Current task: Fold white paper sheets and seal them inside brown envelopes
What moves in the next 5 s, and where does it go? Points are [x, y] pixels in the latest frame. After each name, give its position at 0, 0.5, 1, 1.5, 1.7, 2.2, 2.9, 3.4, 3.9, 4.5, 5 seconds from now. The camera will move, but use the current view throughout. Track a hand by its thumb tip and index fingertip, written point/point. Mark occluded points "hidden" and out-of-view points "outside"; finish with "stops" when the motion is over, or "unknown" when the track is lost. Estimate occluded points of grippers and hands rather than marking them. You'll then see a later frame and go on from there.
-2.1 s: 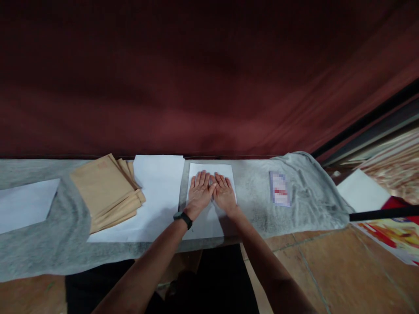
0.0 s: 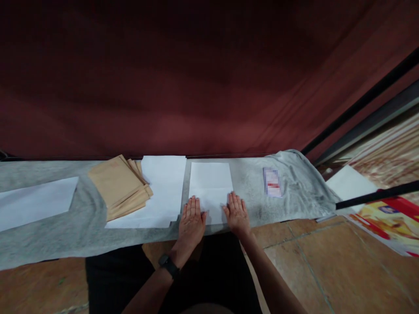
white paper sheet: [211, 192] [210, 193] [210, 194] [211, 193] [211, 193] [211, 193] [206, 196] [205, 186] [210, 182] [209, 194] [209, 194]
left hand: [202, 214]/[197, 201] [208, 181]/[209, 172] [203, 171]/[197, 163] [206, 191]/[205, 180] [203, 197]/[200, 185] [193, 192]/[193, 188] [193, 191]/[190, 190] unknown
right hand: [225, 208]/[229, 196] [210, 176]/[208, 170] [219, 168]/[223, 162] [214, 189]/[216, 179] [222, 193]/[225, 182] [233, 190]/[231, 188] [227, 189]/[227, 193] [232, 176]/[233, 181] [231, 190]/[232, 195] [235, 203]/[234, 202] [202, 187]/[198, 184]

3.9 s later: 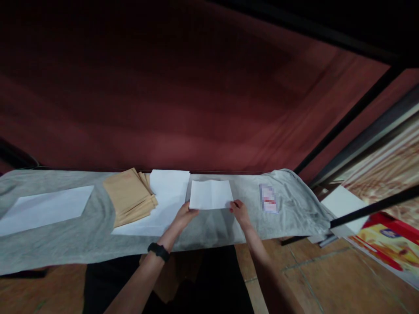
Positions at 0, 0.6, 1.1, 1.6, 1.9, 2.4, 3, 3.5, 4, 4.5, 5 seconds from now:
white paper sheet: [211, 194] [210, 206] stops
left hand: [201, 210]/[198, 208] [189, 219]/[188, 211] [210, 212]/[211, 201] [205, 207]/[202, 196] [204, 207]/[200, 196] [206, 205]/[201, 194] [200, 211]/[202, 200] [203, 212]/[206, 201] [213, 202]/[214, 193] [211, 233]/[215, 223] [212, 236]/[214, 222]
right hand: [230, 202]/[231, 207] [234, 217]/[233, 215] [204, 199]/[200, 197] [211, 203]/[212, 194] [219, 206]/[223, 196] [220, 206]/[225, 196] [203, 202]/[204, 194] [208, 224]/[207, 211] [209, 229]/[207, 216] [209, 215]/[205, 209] [207, 206]/[207, 197]

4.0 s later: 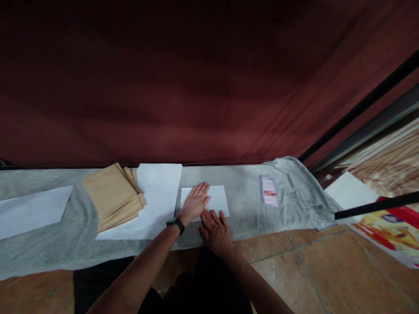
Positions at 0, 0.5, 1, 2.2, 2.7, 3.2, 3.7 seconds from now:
left hand: [207, 197]/[208, 187] [205, 232]/[210, 221] [206, 235]/[209, 220] [198, 215]/[194, 200] [197, 220]/[192, 205] [198, 221]/[193, 206] [207, 214]/[206, 201]
right hand: [202, 229]/[201, 215] [202, 214]/[198, 206] [201, 203]/[200, 193] [213, 221]/[212, 209] [225, 203]/[226, 201] [224, 206]/[222, 209] [225, 207]/[222, 208]

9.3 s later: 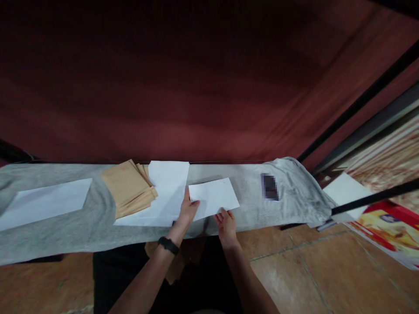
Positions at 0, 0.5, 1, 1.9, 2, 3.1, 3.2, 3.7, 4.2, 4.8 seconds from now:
left hand: [200, 201]/[193, 186] [207, 204]/[211, 191] [207, 202]/[204, 190] [206, 209]/[202, 196] [205, 209]/[202, 196] [206, 196]/[203, 186] [204, 197]/[201, 187] [205, 206]/[206, 194] [205, 215]/[204, 203] [206, 218]/[209, 206]
right hand: [221, 208]/[223, 210] [218, 198]/[214, 194] [213, 197]/[214, 187] [221, 197]/[226, 187] [220, 196]/[223, 187] [219, 199]/[222, 189] [221, 199]/[225, 189] [209, 197]/[210, 188] [229, 199]/[230, 193] [227, 210]/[228, 212]

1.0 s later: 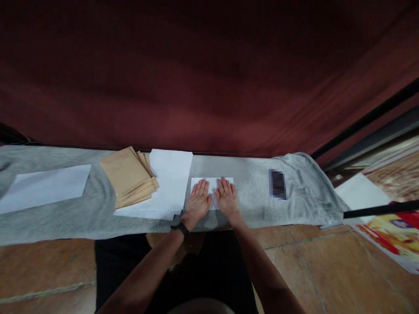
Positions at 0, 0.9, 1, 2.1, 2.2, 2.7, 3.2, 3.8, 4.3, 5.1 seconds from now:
white paper sheet: [212, 193] [212, 194] [212, 193] [212, 193] [212, 193] [214, 192] [212, 192] [218, 194] [211, 202] [211, 199]
left hand: [209, 196]/[208, 183] [209, 203]/[205, 189] [208, 204]/[205, 189] [209, 190]/[206, 179] [207, 191]/[204, 180] [208, 200]/[209, 188] [207, 210]/[207, 197] [208, 213]/[212, 201] [196, 218]/[208, 209] [197, 207]/[192, 194]
right hand: [216, 191]/[218, 181] [225, 192]/[231, 182] [224, 191]/[228, 182] [222, 194]/[227, 184] [225, 194]/[230, 184] [213, 192]/[214, 182] [233, 195]/[235, 188] [231, 208]/[232, 208] [228, 229]/[226, 221] [229, 206]/[228, 201]

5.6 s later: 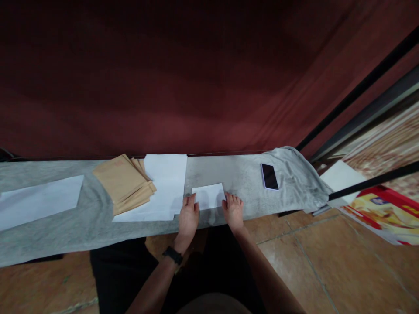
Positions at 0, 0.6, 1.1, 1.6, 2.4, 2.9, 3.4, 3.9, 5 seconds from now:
left hand: [195, 204]/[196, 194] [202, 208]/[205, 196] [204, 211]/[201, 198] [195, 211]/[203, 201] [194, 207]/[201, 201] [199, 208]/[202, 204] [200, 186]/[198, 187] [193, 192]/[197, 182] [203, 197]/[197, 186]
right hand: [226, 201]/[225, 196] [209, 206]/[208, 195] [222, 200]/[224, 189] [221, 208]/[220, 196] [225, 203]/[219, 195] [226, 202]/[220, 198] [229, 184]/[227, 185] [220, 184]/[221, 184] [216, 192]/[219, 182]

